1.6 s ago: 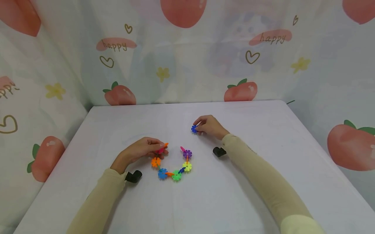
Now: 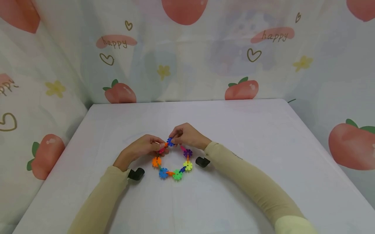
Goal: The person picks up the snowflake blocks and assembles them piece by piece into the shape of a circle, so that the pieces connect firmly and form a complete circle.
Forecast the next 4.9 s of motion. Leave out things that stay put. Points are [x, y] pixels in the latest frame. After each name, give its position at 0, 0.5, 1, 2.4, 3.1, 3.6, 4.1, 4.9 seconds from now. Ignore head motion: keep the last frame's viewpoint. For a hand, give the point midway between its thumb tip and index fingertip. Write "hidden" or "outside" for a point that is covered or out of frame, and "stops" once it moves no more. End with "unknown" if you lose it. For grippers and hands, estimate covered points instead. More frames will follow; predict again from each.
dark blue snowflake block: [170, 142] [169, 143] [166, 144] [170, 151] [171, 153] [171, 152] [173, 149] [198, 118]
ring of colorful snowflake blocks: [172, 162] [172, 162] [172, 163] [172, 167] [173, 169] [174, 169] [173, 165] [188, 127]
left hand: [173, 147] [174, 145] [172, 144] [176, 150] [177, 151] [168, 146] [156, 156] [172, 107]
right hand: [178, 140] [177, 139] [187, 149] [184, 153] [184, 154] [184, 154] [185, 152] [208, 122]

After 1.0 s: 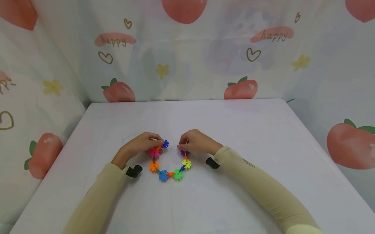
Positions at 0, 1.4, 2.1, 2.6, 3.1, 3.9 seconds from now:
dark blue snowflake block: [165, 144] [169, 150] [170, 153] [170, 152] [172, 148] [198, 118]
ring of colorful snowflake blocks: [171, 162] [171, 167] [172, 168] [173, 168] [172, 164] [188, 126]
left hand: [171, 143] [175, 149] [177, 151] [167, 145] [155, 155] [171, 106]
right hand: [186, 148] [183, 152] [183, 153] [183, 154] [184, 151] [207, 122]

